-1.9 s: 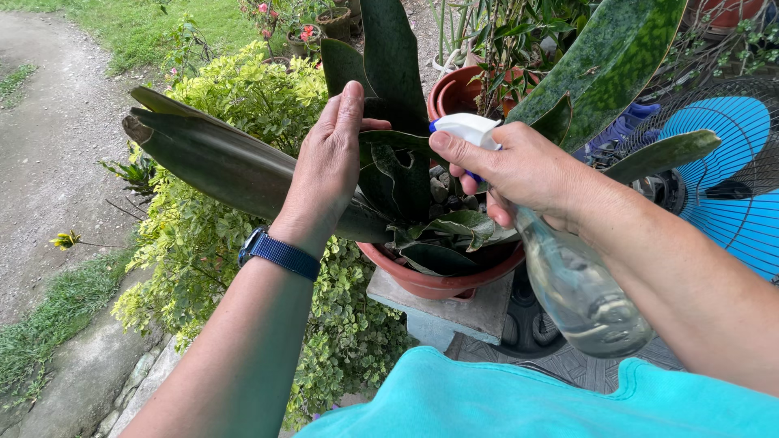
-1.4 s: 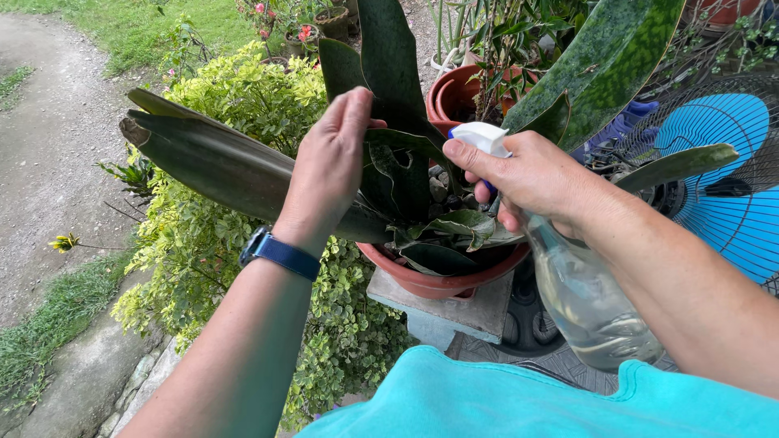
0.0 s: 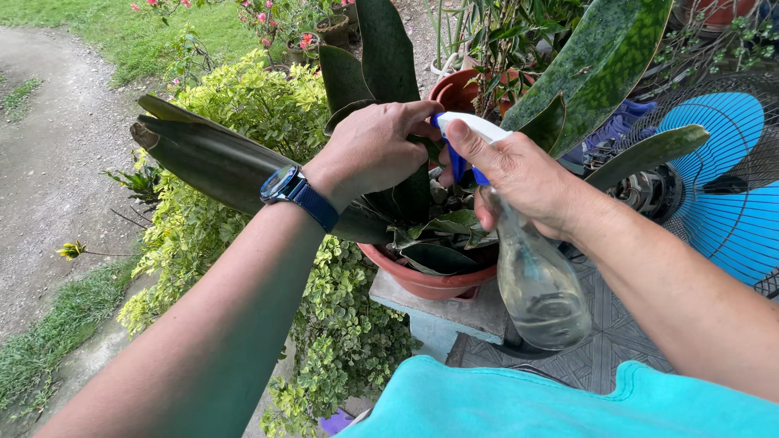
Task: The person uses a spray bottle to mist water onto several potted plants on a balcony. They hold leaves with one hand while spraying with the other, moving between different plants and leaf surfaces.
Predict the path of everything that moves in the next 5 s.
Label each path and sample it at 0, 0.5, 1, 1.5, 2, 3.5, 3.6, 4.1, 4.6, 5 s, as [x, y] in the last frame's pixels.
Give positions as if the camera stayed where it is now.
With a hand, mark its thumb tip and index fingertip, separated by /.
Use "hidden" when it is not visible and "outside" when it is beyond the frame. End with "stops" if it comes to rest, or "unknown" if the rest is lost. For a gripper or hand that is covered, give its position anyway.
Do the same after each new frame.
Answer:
clear spray bottle with white and blue trigger: [520, 241] [546, 259] [542, 255] [549, 268] [548, 276] [535, 260] [533, 257] [514, 243] [504, 238] [500, 227]
left hand: [416, 152]/[441, 105] [410, 127]/[413, 91] [400, 129]/[405, 87] [404, 130]/[408, 93] [405, 130]/[411, 97] [402, 129]/[410, 98] [402, 129]/[410, 98] [410, 128]/[418, 122] [409, 117]/[412, 119] [393, 130]/[398, 125]
right hand: [461, 126]/[446, 170] [468, 130]/[472, 188] [475, 122]/[462, 181] [470, 138]/[475, 195] [468, 154]/[478, 205] [474, 135]/[471, 195] [475, 133]/[468, 188] [455, 129]/[428, 150] [438, 120]/[435, 174] [424, 116]/[412, 155]

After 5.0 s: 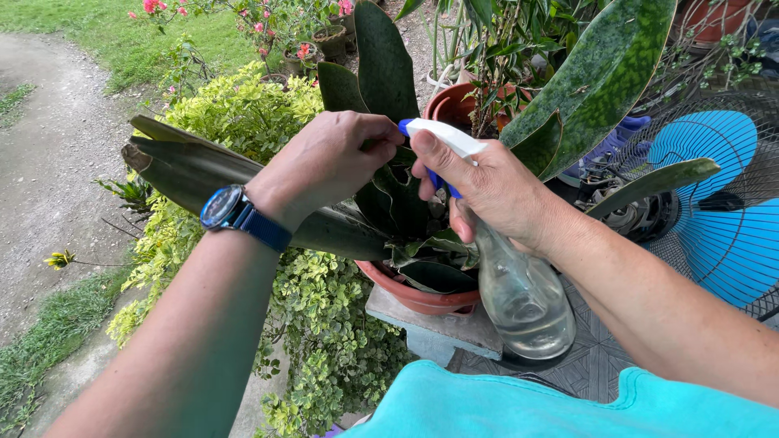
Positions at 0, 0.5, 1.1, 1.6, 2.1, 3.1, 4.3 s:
clear spray bottle with white and blue trigger: [499, 246] [486, 240] [499, 224] [509, 212] [508, 209] [439, 207] [448, 209]
left hand: [392, 146]/[398, 140] [363, 123]/[381, 99] [346, 94]/[343, 91] [359, 168]/[333, 123] [398, 198]/[392, 171] [460, 215]/[438, 212] [476, 213]/[450, 213]
right hand: [425, 135]/[411, 171] [397, 132]/[386, 150] [432, 78]/[428, 137] [453, 54]/[455, 121] [461, 34]/[453, 102] [410, 119]/[412, 110] [419, 89]/[426, 110]

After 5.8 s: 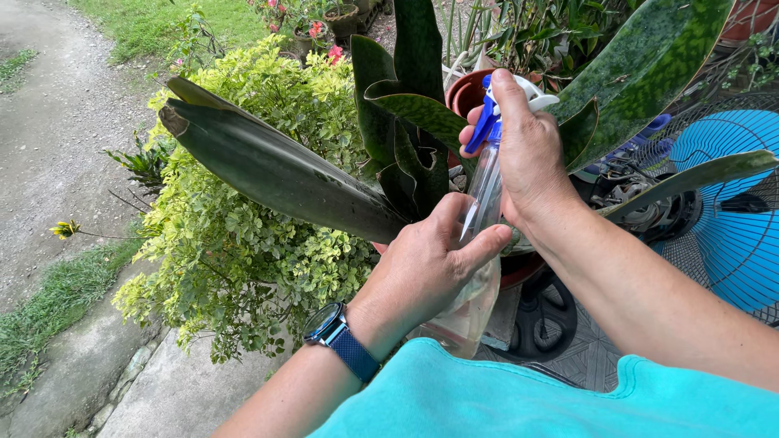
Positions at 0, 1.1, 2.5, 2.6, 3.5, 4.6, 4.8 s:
clear spray bottle with white and blue trigger: [480, 219] [481, 233] [479, 233] [475, 228] [399, 236] [382, 253] [383, 258]
left hand: [506, 233]/[477, 219] [509, 249]/[478, 229] [505, 254]/[479, 231] [488, 253]/[473, 210] [423, 187]/[418, 170] [416, 167]/[421, 191] [431, 176]/[429, 178]
right hand: [505, 75]/[481, 95] [514, 96]/[483, 128] [519, 95]/[489, 124] [515, 93]/[485, 122] [387, 166]/[417, 136] [444, 230]/[449, 212] [461, 225]/[462, 209]

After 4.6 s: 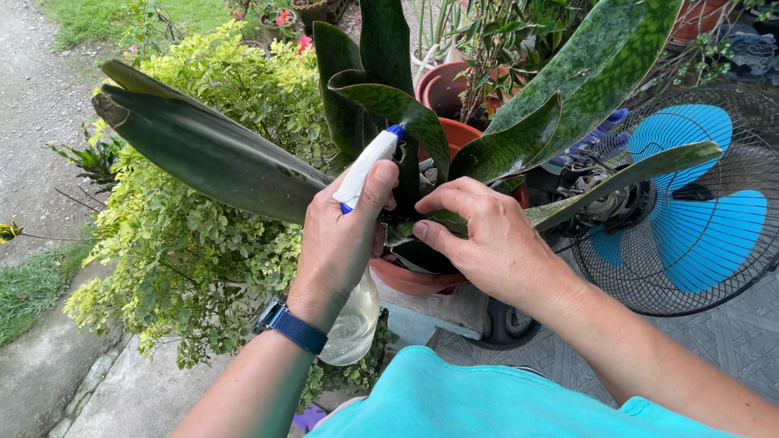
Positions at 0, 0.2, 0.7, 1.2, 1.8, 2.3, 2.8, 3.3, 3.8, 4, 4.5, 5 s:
clear spray bottle with white and blue trigger: [355, 255] [356, 260] [380, 250] [360, 260] [339, 243] [336, 268] [341, 271] [338, 252] [338, 236] [337, 231] [344, 230] [407, 224]
left hand: [387, 167]/[394, 191] [402, 176]/[401, 176] [470, 145]/[452, 189] [408, 162]/[401, 176] [354, 128]/[358, 148] [361, 156]/[360, 180] [360, 161]/[360, 189] [346, 136]/[352, 143] [345, 109]/[350, 144] [344, 97]/[349, 135] [367, 91]/[368, 131] [416, 101]/[404, 137]
right hand: [417, 229]/[422, 211] [434, 224]/[435, 207] [467, 214]/[472, 210] [467, 229]/[472, 228] [456, 227]/[461, 224] [449, 222]/[455, 218] [451, 223]/[455, 220] [451, 221]/[455, 218] [452, 222]/[456, 219] [452, 224]/[456, 221] [454, 220]/[458, 217] [387, 218]/[393, 92]

